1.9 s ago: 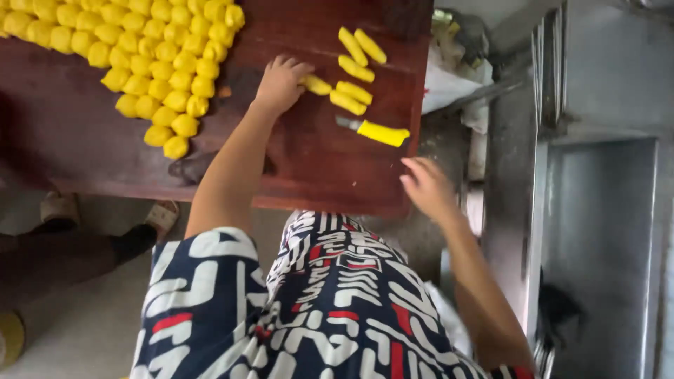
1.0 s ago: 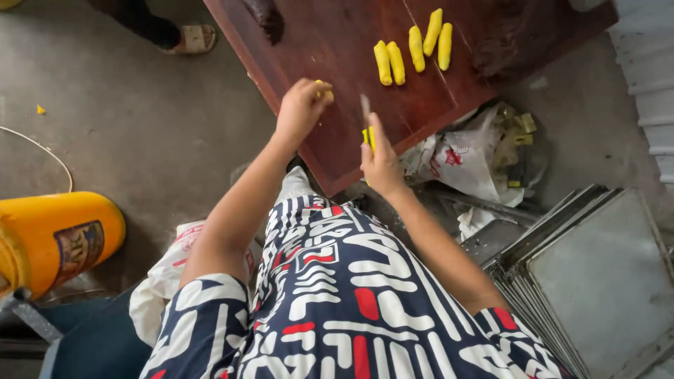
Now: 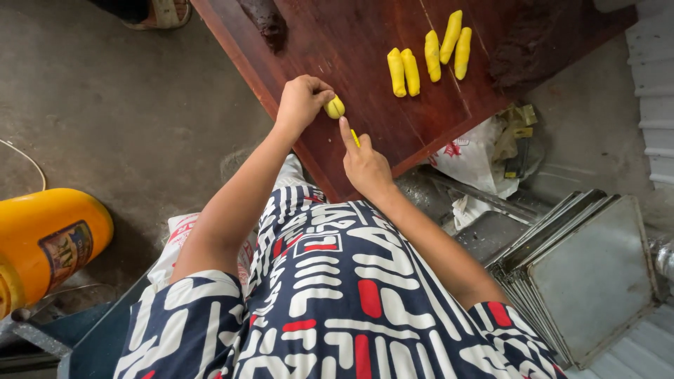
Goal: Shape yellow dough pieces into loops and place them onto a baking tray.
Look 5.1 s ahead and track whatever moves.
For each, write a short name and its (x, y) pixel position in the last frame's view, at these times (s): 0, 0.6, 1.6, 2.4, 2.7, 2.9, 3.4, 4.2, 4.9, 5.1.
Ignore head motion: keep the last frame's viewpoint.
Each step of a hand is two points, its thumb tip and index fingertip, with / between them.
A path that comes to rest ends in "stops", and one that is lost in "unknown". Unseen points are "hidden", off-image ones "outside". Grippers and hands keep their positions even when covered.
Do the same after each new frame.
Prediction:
yellow utility knife: (353, 137) (372, 153) (402, 112) (402, 112) (402, 112) (402, 112) (387, 108) (374, 149) (364, 145) (376, 160)
yellow dough roll: (332, 104) (333, 106) (469, 193) (602, 202) (622, 218) stops
yellow dough roll: (396, 73) (396, 73) (396, 73) (396, 73) (396, 73) (396, 73) (388, 73) (346, 118) stops
left hand: (331, 94)/(328, 89) (334, 97)/(333, 90) (499, 178)/(499, 177) (438, 160)/(439, 150) (423, 59)/(420, 36) (401, 44)/(385, 32) (387, 83)/(399, 66) (344, 108)/(341, 97) (345, 109)/(341, 109) (346, 110)/(341, 107)
right hand: (349, 152)/(344, 120) (367, 163)/(362, 131) (489, 220)/(496, 207) (614, 220)/(646, 223) (612, 214)/(648, 216) (501, 162)/(507, 160) (385, 127)/(399, 106) (373, 168)/(369, 135) (364, 166)/(357, 133) (378, 180)/(371, 147)

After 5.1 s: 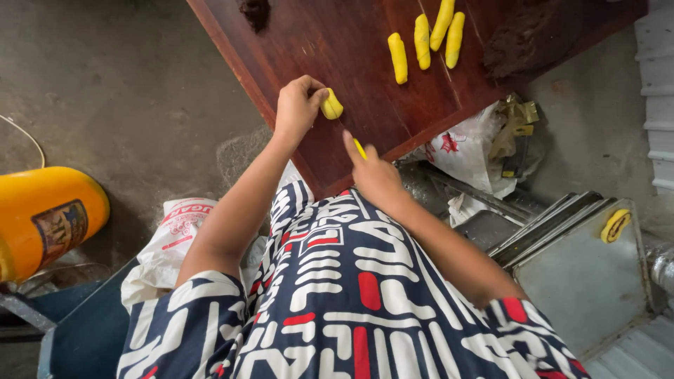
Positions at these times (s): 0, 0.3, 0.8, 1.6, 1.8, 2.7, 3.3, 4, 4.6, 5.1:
yellow utility knife: (358, 147) (382, 95) (383, 79) (383, 79) (383, 79) (378, 74) (368, 140) (349, 125) (367, 142) (383, 73)
yellow dough roll: (331, 103) (334, 102) (437, 138) (566, 260) (570, 250) stops
yellow dough roll: (398, 58) (398, 58) (398, 58) (398, 58) (398, 58) (397, 23) (330, 97) (327, 95) (329, 94) (364, 106)
left hand: (326, 92)/(322, 89) (340, 110)/(338, 88) (442, 134)/(443, 126) (575, 247)/(591, 241) (562, 248)/(603, 246) (395, 35)/(401, 16) (328, 90)/(329, 78) (322, 83)/(319, 79) (324, 81)/(319, 72) (363, 96)/(361, 94)
right hand: (358, 168)/(351, 133) (375, 126)/(382, 88) (438, 149)/(443, 137) (567, 265)/(575, 268) (582, 274)/(611, 282) (372, 95)/(391, 65) (362, 151)/(369, 119) (347, 147)/(339, 112) (365, 159)/(356, 123) (369, 119)/(387, 98)

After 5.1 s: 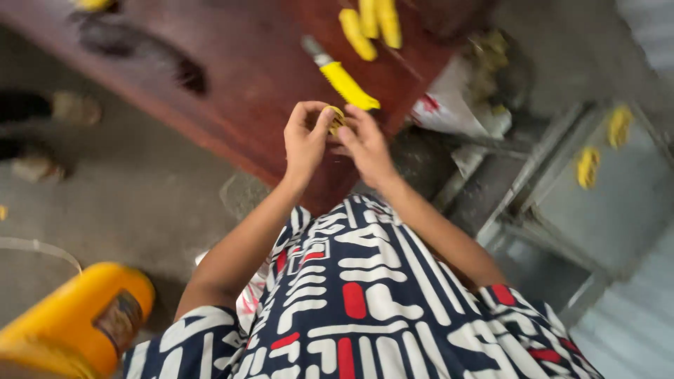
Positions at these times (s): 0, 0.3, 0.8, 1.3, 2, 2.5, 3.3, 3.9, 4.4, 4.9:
yellow utility knife: (341, 78) (341, 78) (341, 78) (341, 78) (343, 87) (367, 107) (341, 151) (323, 155) (318, 153) (342, 162)
yellow dough roll: (335, 119) (432, 134) (564, 206) (560, 199) stops
yellow dough roll: (357, 35) (357, 35) (357, 35) (357, 35) (366, 36) (274, 143) (286, 139) stops
left hand: (330, 112)/(327, 110) (441, 145)/(440, 129) (582, 197)/(585, 188) (552, 208)/(588, 191) (359, 40)/(356, 14) (297, 161)/(297, 152) (282, 142)/(280, 137) (276, 130)/(270, 127) stops
right hand: (343, 131)/(353, 104) (442, 148)/(447, 132) (571, 218)/(578, 213) (617, 217)/(635, 212) (340, 98)/(346, 73) (370, 123)/(364, 103) (339, 171)/(328, 148) (321, 177)/(302, 153) (321, 175)/(298, 151) (345, 179)/(320, 154)

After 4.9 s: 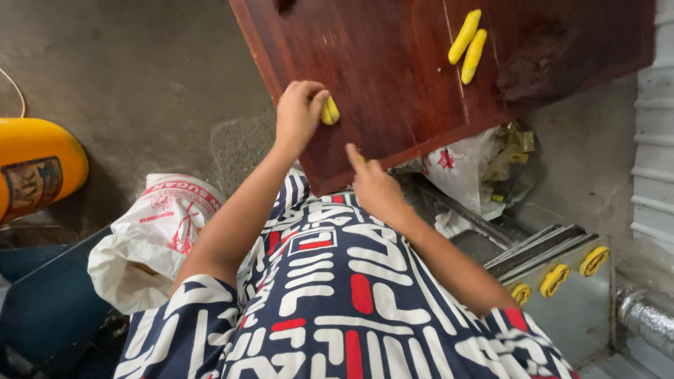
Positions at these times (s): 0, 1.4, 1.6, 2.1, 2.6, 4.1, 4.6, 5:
yellow utility knife: (360, 160) (375, 106) (375, 106) (375, 106) (375, 106) (382, 155) (373, 147) (361, 144)
yellow dough roll: (329, 109) (572, 323) (589, 298) (589, 290) stops
yellow dough roll: (473, 56) (473, 56) (473, 56) (473, 56) (473, 56) (341, 102) (353, 109) (340, 107)
left hand: (326, 94)/(321, 91) (580, 305)/(585, 297) (605, 290)/(610, 283) (588, 292)/(622, 294) (392, 154)/(409, 139) (342, 108)/(341, 96) (354, 109)/(357, 105) (342, 95)/(340, 93)
right hand: (358, 174)/(352, 138) (572, 336)/(579, 330) (583, 311)/(587, 309) (577, 296)/(598, 305) (479, 80)/(496, 69) (376, 168)/(382, 138) (368, 165)/(374, 145) (355, 161)/(354, 127)

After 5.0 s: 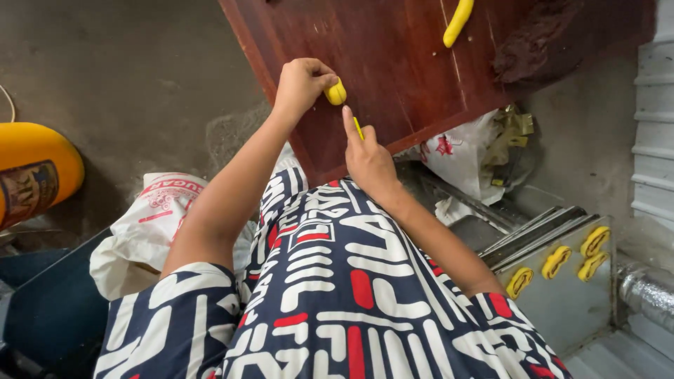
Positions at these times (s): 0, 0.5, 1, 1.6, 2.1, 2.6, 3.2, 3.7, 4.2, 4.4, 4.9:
yellow utility knife: (357, 127) (352, 123) (395, 99) (385, 51) (385, 51) (385, 51) (397, 79) (393, 112) (399, 141) (387, 140) (372, 130)
yellow dough roll: (458, 21) (458, 21) (458, 21) (458, 21) (458, 21) (458, 21) (458, 21) (478, 2) (374, 96) (369, 93) (366, 92)
yellow dough roll: (334, 91) (335, 92) (343, 94) (455, 162) (560, 294) (560, 288) stops
left hand: (335, 77)/(332, 74) (333, 76)/(332, 74) (348, 103)/(348, 80) (468, 175)/(479, 165) (588, 290)/(585, 283) (529, 309)/(555, 303) (449, 32)/(453, 10) outside (378, 117)/(385, 108) (373, 87)/(374, 78) (365, 81)/(364, 73)
right hand: (350, 144)/(349, 109) (351, 144)/(342, 106) (380, 116)/(390, 75) (469, 187)/(473, 175) (558, 308)/(567, 307) (571, 331)/(590, 336) (414, 82)/(428, 70) (395, 120)/(410, 94) (404, 159)/(433, 128) (383, 158)/(400, 124) (366, 148)/(376, 111)

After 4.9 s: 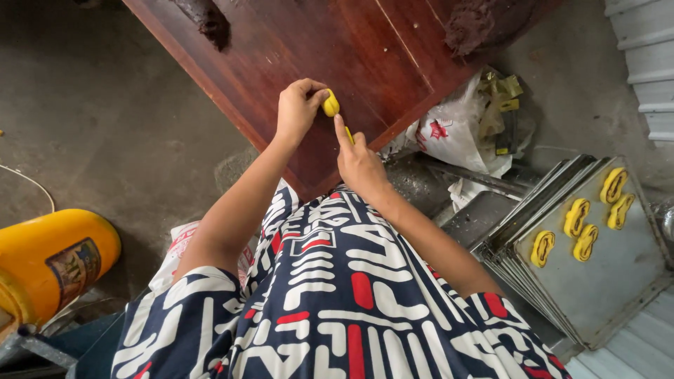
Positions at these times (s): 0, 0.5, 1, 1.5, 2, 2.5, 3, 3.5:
yellow utility knife: (348, 135) (345, 131) (372, 77) (381, 68) stops
yellow dough roll: (330, 102) (330, 102) (335, 106) (417, 142) (539, 241) (563, 262) (566, 271) hidden
left hand: (325, 92)/(323, 86) (326, 91)/(323, 87) (340, 108)/(339, 93) (416, 129)/(416, 123) (544, 225)/(551, 215) (545, 281)/(571, 270) (522, 254)/(563, 246) (285, 163)/(278, 145)
right hand: (342, 153)/(340, 116) (341, 150)/(336, 115) (371, 98)/(384, 55) (427, 145)/(423, 135) (543, 262)/(550, 251) (556, 283)/(576, 282) (570, 276)/(593, 276) (398, 123)/(410, 94)

